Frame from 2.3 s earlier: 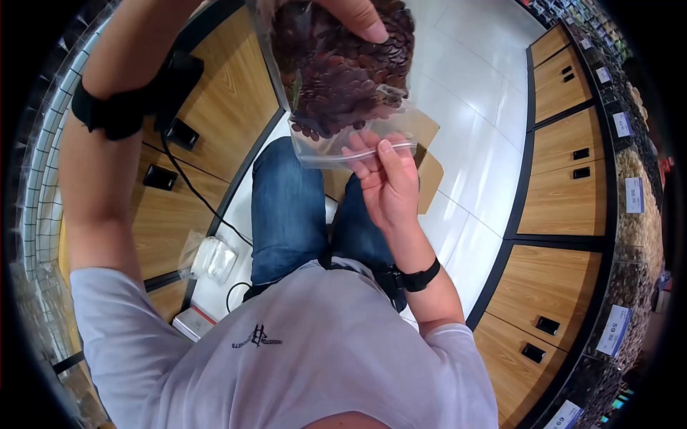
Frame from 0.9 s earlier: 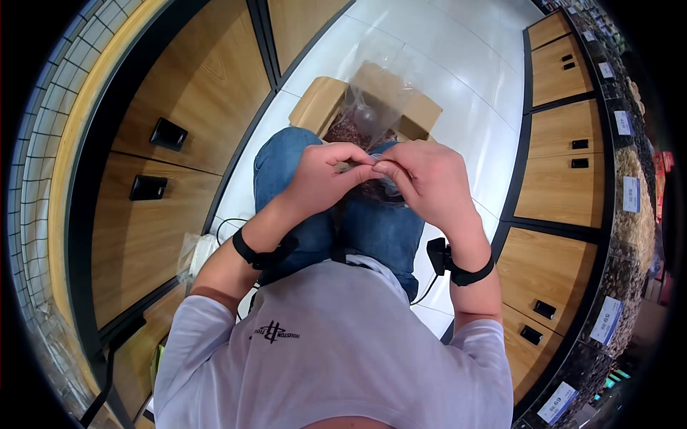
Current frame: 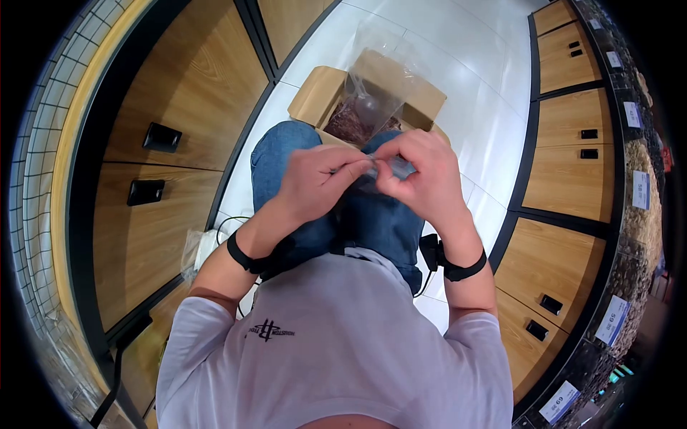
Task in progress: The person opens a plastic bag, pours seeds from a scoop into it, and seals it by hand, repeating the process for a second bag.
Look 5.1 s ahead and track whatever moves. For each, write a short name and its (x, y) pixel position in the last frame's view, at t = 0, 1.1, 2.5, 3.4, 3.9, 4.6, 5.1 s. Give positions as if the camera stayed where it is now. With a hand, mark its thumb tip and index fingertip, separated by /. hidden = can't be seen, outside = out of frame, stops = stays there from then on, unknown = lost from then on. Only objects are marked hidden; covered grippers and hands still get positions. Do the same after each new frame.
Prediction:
clear zip bag filled with dark seeds: (384, 174) (364, 156) (372, 149) (378, 163) (369, 144) (382, 190) hidden
left hand: (366, 164)/(365, 157) (330, 155)/(332, 148) (355, 159)/(359, 146) (339, 129)/(359, 145) (329, 129)/(334, 142) (369, 176)/(354, 167) unknown
right hand: (384, 161)/(390, 157) (406, 146)/(410, 124) (393, 148)/(388, 145) (426, 146)/(400, 153) (420, 148)/(403, 151) (444, 163)/(417, 163) (443, 153)/(426, 145)

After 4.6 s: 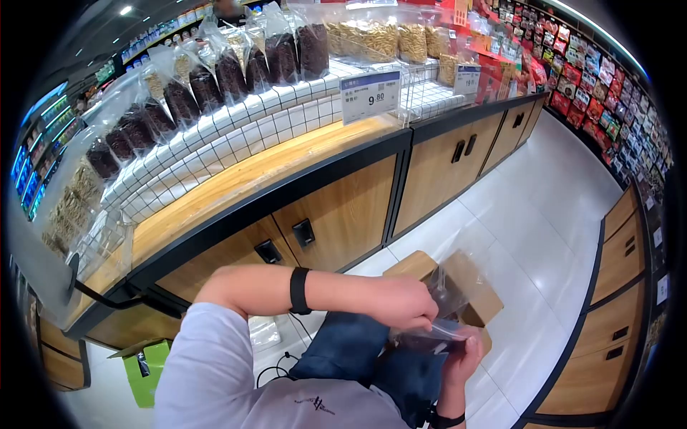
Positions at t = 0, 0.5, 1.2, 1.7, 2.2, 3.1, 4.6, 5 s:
clear zip bag filled with dark seeds: (429, 339) (482, 134) (342, 33) (337, 60) hidden hidden hidden hidden
left hand: (428, 324)/(422, 318) (481, 52)/(464, 56) outside outside (268, 103)/(269, 107) (245, 320)/(241, 321) (252, 320)/(252, 321) (245, 319)/(244, 320)
right hand: (472, 337)/(456, 334) (476, 336)/(467, 329) (477, 345)/(470, 344) (477, 342)/(470, 340) (459, 339)/(459, 341) (381, 335)/(384, 341) (411, 355)/(414, 360) (417, 356)/(421, 362)

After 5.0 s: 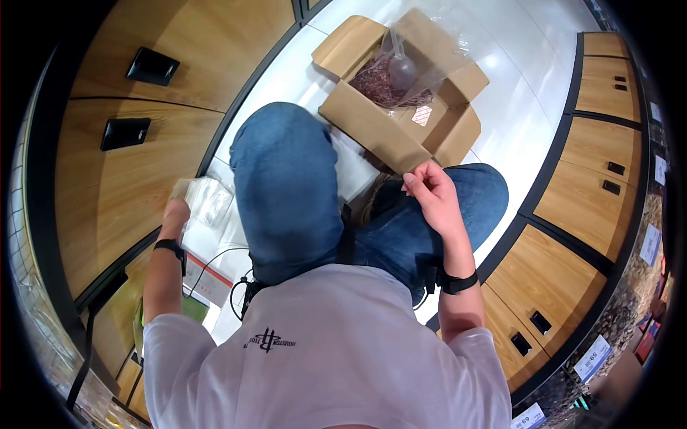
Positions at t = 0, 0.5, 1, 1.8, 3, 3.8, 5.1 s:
empty clear zip bag: (195, 204) (153, 213) (331, 33) (432, 64) (431, 114) (429, 82) (403, 50)
left hand: (182, 204)/(182, 205) (137, 212)/(142, 226) (301, 38)/(306, 70) (375, 32)/(354, 33) (429, 121)/(418, 123) (393, 81)/(391, 83) (416, 56)/(406, 73)
right hand: (407, 173)/(416, 181) (394, 175)/(406, 176) (417, 50)/(399, 45) (474, 65)/(464, 60) (425, 142)/(428, 144) (422, 112)/(430, 109) (420, 67)/(419, 65)

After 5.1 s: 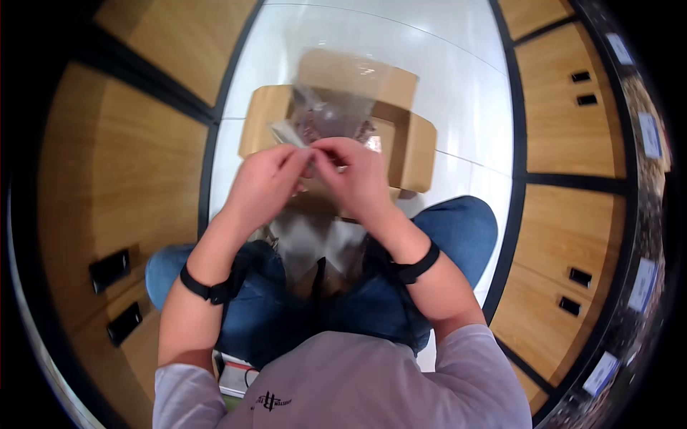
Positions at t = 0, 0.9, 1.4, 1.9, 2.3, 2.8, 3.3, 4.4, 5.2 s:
empty clear zip bag: (292, 142) (289, 158) (273, 171) (273, 179) (298, 164) (299, 187) (291, 172) (292, 166) (320, 153)
left hand: (306, 143)/(311, 161) (303, 166)/(296, 179) (304, 207)/(294, 204) (299, 204)/(295, 199) (307, 187)/(303, 190) (291, 185)/(280, 188) (288, 181)/(276, 189) (226, 146)/(233, 155) (218, 132)/(201, 121)
right hand: (318, 150)/(317, 145) (306, 149)/(304, 156) (295, 187)/(288, 199) (297, 198)/(286, 207) (306, 181)/(303, 192) (322, 178)/(326, 169) (322, 163)/(318, 162) (335, 155)/(325, 107) (344, 181)/(333, 110)

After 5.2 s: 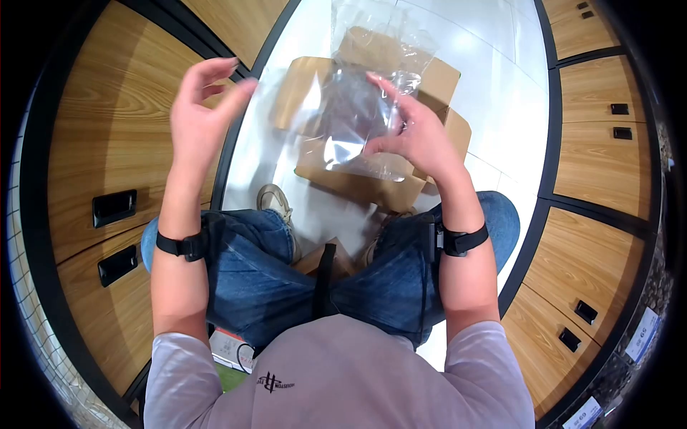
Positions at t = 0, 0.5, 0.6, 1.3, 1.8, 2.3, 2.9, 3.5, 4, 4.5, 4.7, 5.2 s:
empty clear zip bag: (352, 120) (349, 152) (348, 153) (334, 159) (331, 161) (329, 154) (333, 153) (343, 164) (338, 152) (282, 98) (270, 99) (274, 112)
large clear liner bag of seeds: (381, 48) (381, 48) (381, 48) (381, 48) (381, 48) (381, 48) (381, 48) (381, 48) (381, 48) (362, 77) (365, 79) (361, 116)
left hand: (250, 78)/(235, 68) (336, 193)/(353, 97) (336, 192)/(350, 93) (335, 182)/(335, 94) (337, 190)/(332, 99) (343, 180)/(336, 99) (344, 183)/(336, 99) (345, 203)/(351, 118) (341, 195)/(342, 105) (293, 133)/(263, 56) (280, 133)/(248, 57) (288, 140)/(252, 57)
right hand: (372, 153)/(372, 81) (341, 182)/(340, 124) (340, 179)/(336, 122) (339, 141)/(329, 132) (337, 158)/(325, 120) (335, 154)/(318, 130) (341, 146)/(333, 131) (352, 129)/(345, 113) (346, 123)/(342, 97) (365, 36)/(378, 12) (364, 51)/(374, 29) (390, 181)/(372, 127)

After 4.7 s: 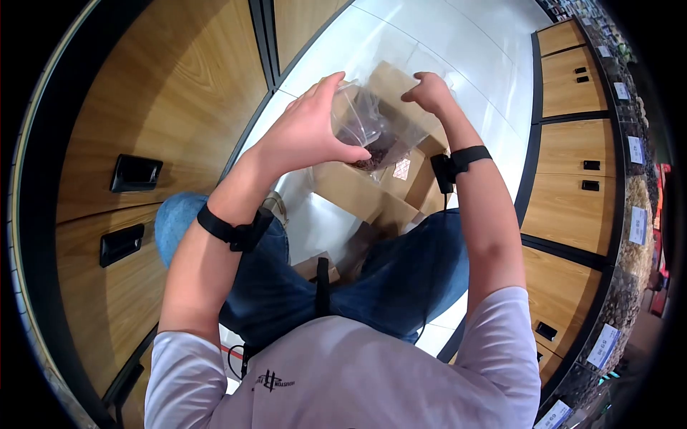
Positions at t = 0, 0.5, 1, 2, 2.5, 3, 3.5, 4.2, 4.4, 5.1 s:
empty clear zip bag: (356, 118) (359, 131) (364, 137) (374, 150) (370, 145) (378, 155) (364, 148) (360, 137) (353, 134) (356, 123)
large clear liner bag of seeds: (395, 116) (405, 153) (397, 179) (386, 212) (385, 205) (393, 190) (389, 195) (373, 198) (371, 201) (356, 187)
translucent plastic scoop: (396, 138) (396, 138) (396, 138) (396, 138) (373, 197) (391, 184) (389, 176) (377, 165) (368, 165) (348, 174)
right hand: (406, 94)/(414, 75) (421, 207)/(410, 161) (430, 227)/(425, 214) (385, 200)/(386, 202) (369, 192)/(371, 198) (404, 198)/(404, 197) (404, 190)/(404, 184) (372, 191)/(372, 180) stops

